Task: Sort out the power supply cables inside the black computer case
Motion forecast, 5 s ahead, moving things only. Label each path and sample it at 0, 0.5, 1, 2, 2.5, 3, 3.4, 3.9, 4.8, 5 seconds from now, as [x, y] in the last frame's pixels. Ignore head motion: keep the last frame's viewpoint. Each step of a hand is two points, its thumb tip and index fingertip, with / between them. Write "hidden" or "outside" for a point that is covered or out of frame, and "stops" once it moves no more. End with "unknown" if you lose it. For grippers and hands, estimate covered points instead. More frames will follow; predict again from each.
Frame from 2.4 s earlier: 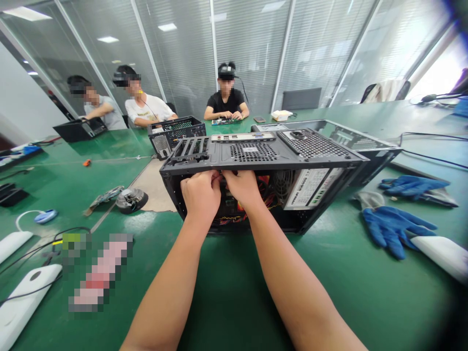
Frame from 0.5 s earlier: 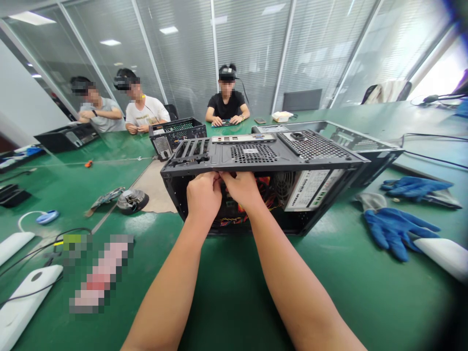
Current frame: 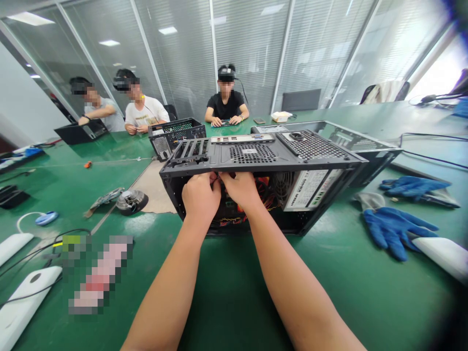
left hand: [215, 180]/[216, 180] [215, 180]/[217, 181] [215, 179]/[217, 180] [213, 181]/[214, 181] [209, 176]/[208, 176] [222, 180]/[219, 178] [338, 303]/[310, 284] [267, 270]/[258, 268] [215, 229]/[222, 220] [219, 229]/[223, 220]
right hand: [222, 170]/[219, 170] [221, 170]/[219, 170] [221, 170]/[219, 170] [220, 185]/[219, 192] [194, 274]/[197, 283] [236, 334]/[230, 325] [221, 259]/[218, 255] unknown

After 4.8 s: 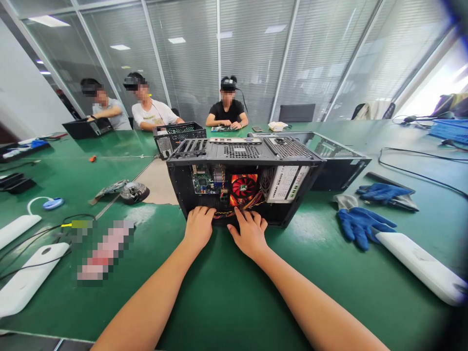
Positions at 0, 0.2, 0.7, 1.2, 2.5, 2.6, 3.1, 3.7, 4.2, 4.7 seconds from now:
multicolored power cable bundle with black 24-pin connector: [247, 205] [247, 205] [238, 220] [243, 221] [232, 212] [231, 213] [231, 213] [226, 210] [229, 212] [226, 204]
yellow and black twisted power cable: [227, 214] [227, 214] [227, 214] [227, 214] [227, 214] [227, 214] [247, 207] [247, 235] [275, 257] [285, 219]
left hand: [209, 217]/[216, 211] [213, 217]/[217, 210] [219, 220]/[224, 221] [226, 231]/[228, 229] [209, 214]/[212, 217] [211, 216]/[215, 220] [211, 216]/[214, 219] [204, 211]/[208, 214] [208, 215]/[212, 218] [196, 205]/[200, 207]
right hand: [231, 225]/[236, 208] [233, 224]/[238, 208] [232, 229]/[238, 243] [230, 228]/[230, 236] [242, 220]/[248, 209] [241, 218]/[248, 209] [245, 212]/[248, 208] [257, 212]/[259, 216] [276, 230]/[272, 229] [300, 227]/[294, 225]

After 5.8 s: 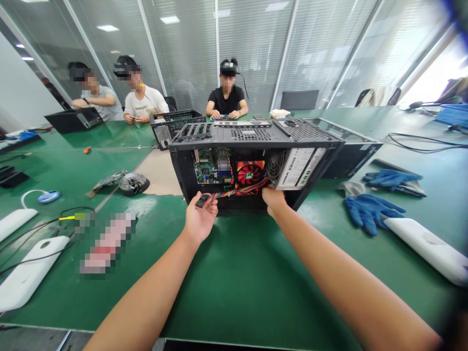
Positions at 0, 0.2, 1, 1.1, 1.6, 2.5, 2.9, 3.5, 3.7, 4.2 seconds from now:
multicolored power cable bundle with black 24-pin connector: [232, 192] [232, 193] [232, 192] [232, 192] [233, 192] [237, 193] [238, 193] [256, 216] [258, 215] [249, 207]
thin orange and black power cable: hidden hidden hidden hidden [271, 193] [275, 202] stops
left hand: [201, 192]/[208, 195] [201, 192]/[208, 195] [201, 193]/[208, 196] [201, 193]/[208, 196] [202, 193]/[208, 196] [211, 195]/[214, 196] [211, 196]/[213, 197] [247, 235]/[248, 229] [247, 232]/[249, 227] [240, 220]/[240, 219]

